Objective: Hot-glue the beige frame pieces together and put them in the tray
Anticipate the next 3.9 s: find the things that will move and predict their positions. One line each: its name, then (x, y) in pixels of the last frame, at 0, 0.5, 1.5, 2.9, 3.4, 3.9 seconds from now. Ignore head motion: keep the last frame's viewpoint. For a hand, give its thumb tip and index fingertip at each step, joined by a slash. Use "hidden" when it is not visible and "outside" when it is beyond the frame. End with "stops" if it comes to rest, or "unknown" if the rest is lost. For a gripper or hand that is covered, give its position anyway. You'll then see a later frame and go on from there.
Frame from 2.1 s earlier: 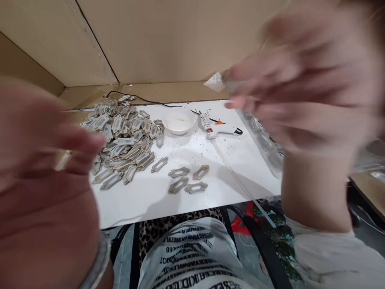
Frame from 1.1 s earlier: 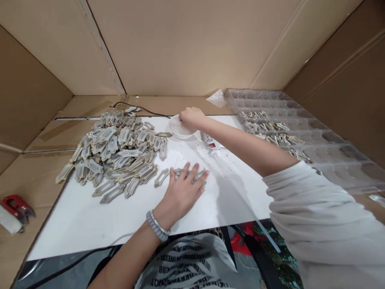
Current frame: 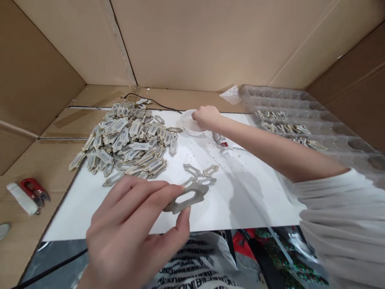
beige frame piece: (188, 197) (187, 204) (174, 190) (187, 189) stops
left hand: (180, 201)/(182, 193) (179, 207)/(183, 198) (173, 194)/(172, 181) (186, 182)/(180, 181) (175, 193)/(169, 193) (182, 196)/(177, 197)
right hand: (201, 121)/(196, 121) (202, 119)/(197, 120) (203, 116)/(202, 123) (215, 174)/(208, 179) (220, 178)/(220, 188) (219, 182)/(214, 188)

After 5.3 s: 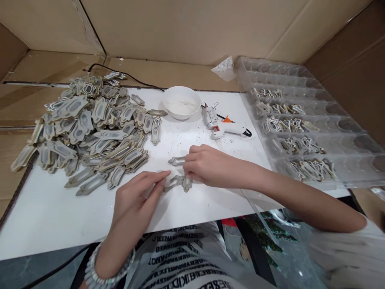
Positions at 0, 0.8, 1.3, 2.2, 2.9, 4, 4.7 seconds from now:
left hand: (164, 181)/(171, 174) (160, 175)/(164, 173) (156, 175)/(161, 174) (171, 178)/(173, 173) (170, 187)/(175, 182) (186, 188)/(182, 183) (185, 187)/(180, 183)
right hand: (188, 174)/(191, 177) (187, 181)/(187, 173) (188, 192)/(185, 174) (192, 182)/(188, 172) (191, 181)/(185, 170) (193, 173)/(196, 179) (191, 174)/(193, 178)

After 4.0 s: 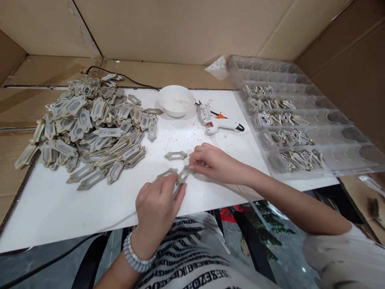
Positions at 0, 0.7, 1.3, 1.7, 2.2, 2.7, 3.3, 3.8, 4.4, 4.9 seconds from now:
beige frame piece: (182, 177) (182, 177) (185, 167) (184, 169) (184, 174) stops
left hand: (182, 181)/(178, 176) (181, 180)/(177, 176) (180, 180)/(182, 171) (178, 180)/(183, 175) (176, 183)/(183, 177) (159, 124)/(165, 120) (180, 95)/(180, 91) (191, 104)/(185, 108) (173, 151)/(174, 154) (175, 152)/(170, 146)
right hand: (189, 167)/(191, 172) (187, 168)/(189, 172) (185, 169)/(182, 162) (188, 118)/(184, 112) (175, 108)/(173, 104) unknown

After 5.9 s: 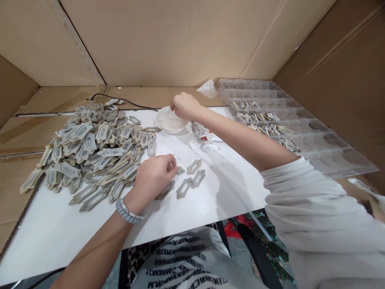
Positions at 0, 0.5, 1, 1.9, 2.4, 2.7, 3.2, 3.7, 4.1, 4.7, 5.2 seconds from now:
white hot glue gun: (202, 134) (202, 134) (202, 134) (202, 134) (202, 134) (202, 134) (202, 134) (202, 134) (202, 134) (213, 131) (248, 96)
beige frame piece: (179, 170) (179, 170) (179, 170) (179, 170) (179, 170) (179, 170) (180, 170) (177, 170) (177, 171) (170, 157) (182, 136)
left hand: (174, 168)/(173, 169) (175, 167)/(176, 169) (179, 167)/(172, 167) (173, 163)/(169, 162) (171, 164)/(170, 163) (173, 167)/(173, 166) (175, 169)/(177, 172) (175, 167)/(174, 160) (177, 174)/(180, 170) (173, 160)/(173, 155) (186, 142)/(184, 137)
right hand: (179, 109)/(172, 111) (190, 119)/(184, 123) (200, 163)/(199, 165) (196, 166)/(195, 170) (197, 163)/(196, 169) (195, 164)/(195, 167) (187, 176)/(182, 172) (187, 175)/(182, 173) (227, 142)/(216, 132) (223, 138)/(216, 124) (215, 122)/(212, 113)

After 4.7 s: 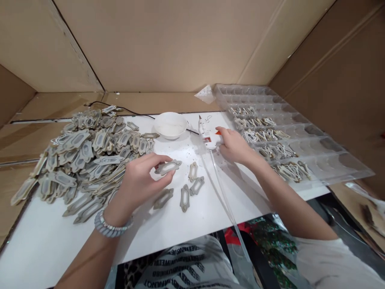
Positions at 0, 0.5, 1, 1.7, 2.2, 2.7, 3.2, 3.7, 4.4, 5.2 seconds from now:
white hot glue gun: (211, 138) (246, 108) (215, 122) (221, 122) (221, 121) (210, 147) (202, 166) (201, 164) (200, 165) (203, 164)
beige frame piece: (168, 167) (180, 151) (183, 154) (199, 177) (192, 163) (158, 144) (159, 143) (160, 144) (158, 145) (159, 147)
left hand: (172, 169)/(171, 163) (184, 151)/(182, 145) (185, 155)/(182, 148) (194, 160)/(190, 159) (194, 167)/(180, 183) (160, 148)/(153, 166) (161, 147)/(157, 167) (161, 148)/(156, 168) stops
right hand: (222, 144)/(215, 130) (213, 131)/(209, 121) (191, 145)/(192, 135) (204, 165)/(192, 144) (205, 147)/(196, 139) unknown

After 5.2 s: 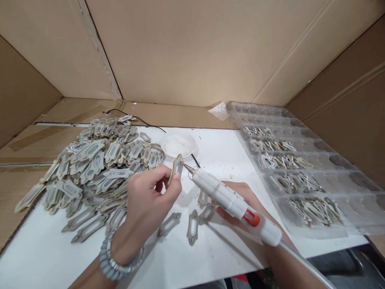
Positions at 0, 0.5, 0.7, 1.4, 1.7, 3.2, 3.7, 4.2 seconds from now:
white hot glue gun: (229, 201) (243, 175) (238, 174) (241, 172) (243, 172) hidden (224, 199) (228, 192)
beige frame piece: (176, 171) (195, 180) (207, 191) (214, 196) (214, 198) (171, 169) stops
left hand: (175, 172)/(168, 193) (196, 180)/(186, 202) (213, 191)/(199, 209) (215, 190)/(221, 199) (217, 195)/(222, 194) (178, 172)/(173, 165) (176, 173)/(174, 165) (173, 171)/(173, 165)
right hand: (214, 210)/(229, 213) (217, 186)/(221, 190) (214, 183)/(217, 191) (219, 185)/(220, 191) (221, 184)/(219, 189) unknown

